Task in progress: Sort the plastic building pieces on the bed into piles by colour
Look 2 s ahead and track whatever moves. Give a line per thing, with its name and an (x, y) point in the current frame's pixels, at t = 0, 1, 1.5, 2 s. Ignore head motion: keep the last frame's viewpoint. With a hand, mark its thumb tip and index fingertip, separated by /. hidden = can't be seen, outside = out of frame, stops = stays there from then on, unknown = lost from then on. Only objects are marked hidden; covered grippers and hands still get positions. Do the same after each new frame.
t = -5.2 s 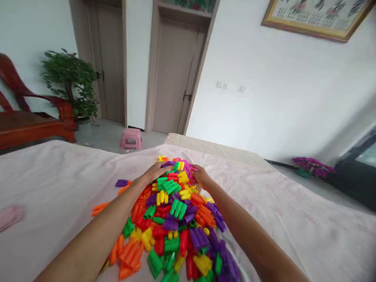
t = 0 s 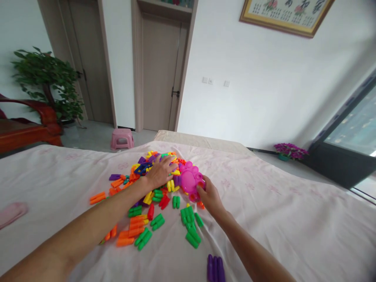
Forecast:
pink flower-shaped plastic plate: (190, 180) (187, 210) (183, 161) (221, 173)
heap of colourful building pieces: (154, 188) (158, 182) (160, 175) (160, 176)
left hand: (172, 175)/(176, 168) (155, 219)/(157, 193) (162, 167)/(161, 156) (126, 170)/(120, 167)
right hand: (199, 186)/(198, 177) (199, 201)/(192, 198) (192, 165)/(190, 161) (225, 181)/(226, 178)

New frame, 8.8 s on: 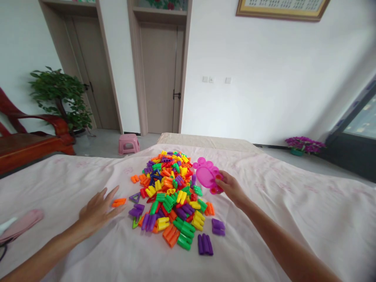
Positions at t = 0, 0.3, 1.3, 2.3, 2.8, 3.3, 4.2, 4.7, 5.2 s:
pink flower-shaped plastic plate: (207, 175) (208, 240) (211, 173) (170, 173) (114, 185) (112, 183) stops
purple building piece: (219, 227) (219, 227) (219, 227) (219, 227) (219, 227) (201, 231) (220, 202) (219, 178) (220, 170)
right hand: (213, 179)/(213, 174) (220, 228)/(212, 226) (216, 178)/(217, 176) (207, 183)/(203, 180) (206, 194)/(203, 190) (206, 200)/(210, 203) (222, 207)/(211, 189) (220, 182)/(218, 173) (223, 173)/(219, 172)

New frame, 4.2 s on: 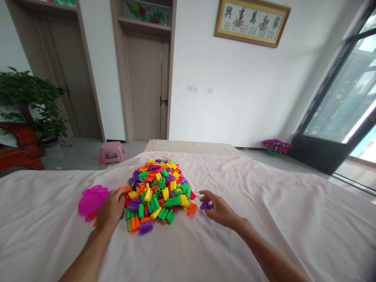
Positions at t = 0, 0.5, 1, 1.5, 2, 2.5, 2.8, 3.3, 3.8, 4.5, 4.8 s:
purple building piece: (206, 206) (206, 183) (206, 175) (207, 175) (207, 175) (207, 175) (213, 172) stops
purple building piece: hidden (183, 182) (183, 182) (183, 181) (194, 180) (195, 179) (206, 174) stops
right hand: (209, 210)/(198, 194) (207, 186)/(205, 177) (210, 177)/(206, 177) (187, 180)/(181, 176) (198, 181)/(195, 181) (199, 182)/(198, 179) (215, 175)/(214, 171) (213, 177)/(212, 172) (179, 179)/(172, 174) (180, 184)/(177, 179) (179, 181)/(176, 180)

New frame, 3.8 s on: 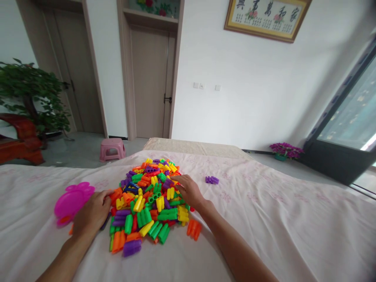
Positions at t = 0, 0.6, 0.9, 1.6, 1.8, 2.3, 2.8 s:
purple building piece: (169, 184) (169, 184) (169, 184) (169, 192) (171, 193) (167, 177) (184, 173)
left hand: (109, 196)/(113, 192) (115, 189)/(119, 183) (152, 183)/(153, 179) (163, 193)/(171, 190) (166, 194)/(169, 192) (166, 177)/(168, 176) (169, 179)/(165, 170)
right hand: (178, 186)/(170, 179) (178, 191)/(175, 184) (178, 187)/(174, 186) (177, 194)/(172, 189) (177, 195)/(174, 192) (176, 190)/(175, 189) (187, 174)/(186, 174)

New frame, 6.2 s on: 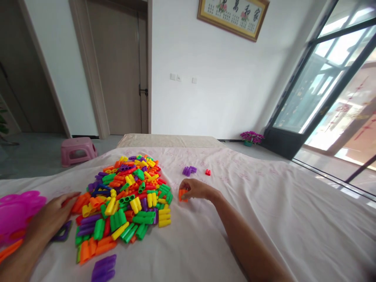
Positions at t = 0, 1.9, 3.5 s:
orange building piece: (183, 195) (189, 189) (189, 189)
red building piece: hidden (152, 183) (207, 174)
right hand: (183, 201)/(181, 194) (153, 188)/(150, 187) (164, 180)/(163, 181)

